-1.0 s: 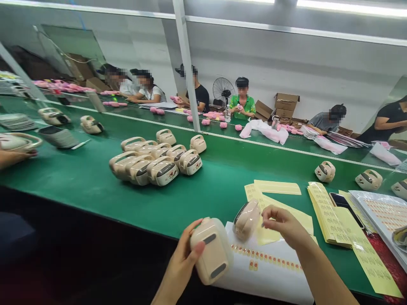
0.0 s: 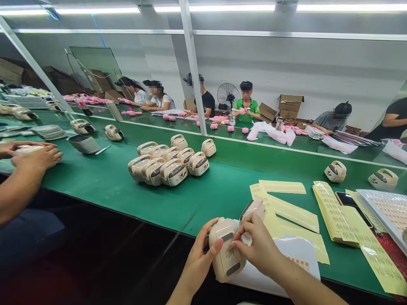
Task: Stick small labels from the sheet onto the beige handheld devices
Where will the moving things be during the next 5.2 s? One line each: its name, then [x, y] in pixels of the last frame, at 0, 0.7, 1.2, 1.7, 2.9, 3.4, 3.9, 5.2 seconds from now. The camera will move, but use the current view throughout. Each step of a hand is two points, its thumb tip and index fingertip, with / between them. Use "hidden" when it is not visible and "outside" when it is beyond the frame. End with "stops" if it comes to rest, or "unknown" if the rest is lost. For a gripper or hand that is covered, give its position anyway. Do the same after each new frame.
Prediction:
beige handheld device with handle: [227, 249] [260, 220] [297, 158] [301, 162] [309, 162] stops
beige handheld device with handle: [254, 211] [254, 211] [254, 211] [242, 199] [249, 190] [249, 190] [249, 190] [247, 212]
white sheet with orange stickers: [283, 268] hidden hidden hidden [264, 245] [267, 242] [265, 245] [263, 255]
left hand: [220, 233]/[219, 222] [241, 207]/[257, 209] unknown
right hand: [232, 245]/[231, 244] [273, 210]/[270, 200] [299, 158]/[306, 154] [303, 161]/[311, 153] [287, 228]/[280, 209] unknown

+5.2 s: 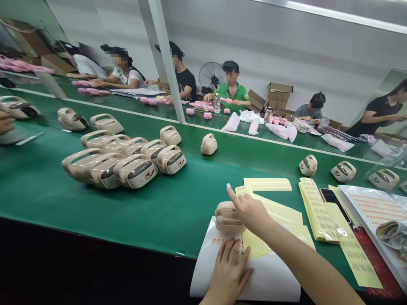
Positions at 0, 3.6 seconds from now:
beige handheld device with handle: [230, 218] [234, 230]
white sheet with orange stickers: [247, 264] [256, 270]
left hand: [247, 264]/[250, 248] [192, 271]/[207, 244]
right hand: [241, 206]/[226, 189] [254, 214]/[259, 220]

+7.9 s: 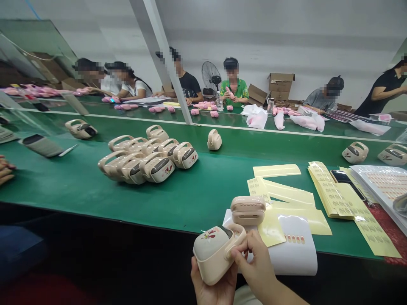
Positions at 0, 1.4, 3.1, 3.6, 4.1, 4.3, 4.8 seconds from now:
beige handheld device with handle: [248, 210] [248, 210] [248, 210] [238, 199] [228, 190] [221, 176] [217, 174]
beige handheld device with handle: [218, 252] [243, 274] [289, 184] [303, 147] [314, 147] stops
white sheet with orange stickers: [283, 246] [283, 246] [283, 246] [283, 246] [283, 246] [283, 246] [268, 210]
yellow strip of printed labels: [267, 216] [267, 216] [267, 216] [267, 216] [257, 211] [260, 208] [270, 190]
left hand: [199, 257]/[210, 240] outside/[238, 246] unknown
right hand: [232, 250]/[236, 260] [249, 258]/[249, 238] [302, 170]/[307, 179] [304, 139]/[303, 143] [265, 236]/[258, 216] [264, 225]/[259, 208] [271, 198]/[269, 189]

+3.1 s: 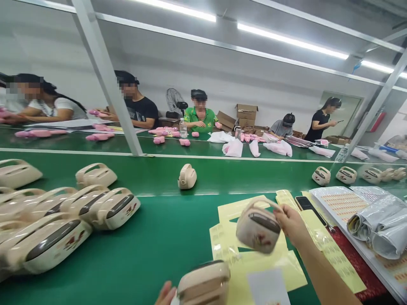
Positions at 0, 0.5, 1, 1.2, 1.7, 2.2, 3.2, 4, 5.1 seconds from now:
beige handheld device with handle: [203, 286] [191, 271] [180, 258] [170, 235] [166, 233] stops
beige handheld device with handle: [258, 227] [270, 174] [279, 174] stops
white sheet with orange stickers: [266, 290] [266, 290] [266, 290] [266, 290] outside outside outside outside [243, 241]
yellow strip of printed labels: [226, 250] [226, 250] [225, 272] [231, 261] [242, 227] [243, 216] stops
right hand: [270, 209]/[275, 218] [270, 168]/[270, 171] outside/[226, 280] [235, 291]/[228, 265] [242, 244]/[239, 231] [280, 303]/[278, 279] outside/[262, 304] [256, 304]/outside [271, 214]/[263, 205]

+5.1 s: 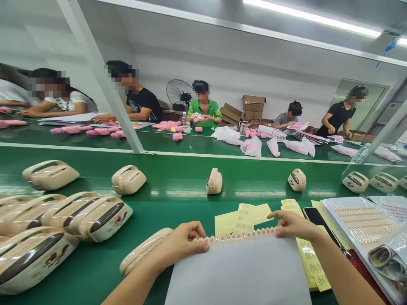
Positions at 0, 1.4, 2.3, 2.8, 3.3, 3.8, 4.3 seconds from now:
beige handheld device with handle: [144, 251] [152, 253] [222, 270] stops
white sheet with orange stickers: [240, 271] [226, 268] [235, 262] [238, 259] [237, 259] [235, 264] [234, 266]
yellow strip of printed labels: [245, 219] [245, 219] [247, 213] [252, 214] [257, 209] [278, 191] [286, 204]
left hand: [212, 244]/[205, 242] [155, 251]/[145, 243] [181, 243]/[181, 232] [202, 223]/[204, 227] [209, 227]/[212, 224] [207, 230]/[207, 227] [206, 234]/[203, 230]
right hand: [275, 236]/[267, 221] [238, 246]/[237, 229] [244, 212]/[245, 208] [247, 211]/[248, 209] [257, 196]/[258, 196] [296, 179]/[297, 179] [302, 198]/[302, 200]

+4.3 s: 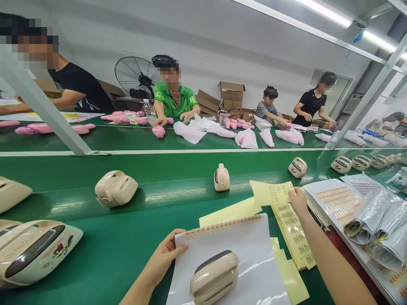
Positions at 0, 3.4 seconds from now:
yellow strip of printed labels: [272, 192] [259, 233]
right hand: [287, 186]/[287, 188] [241, 229]/[236, 231]

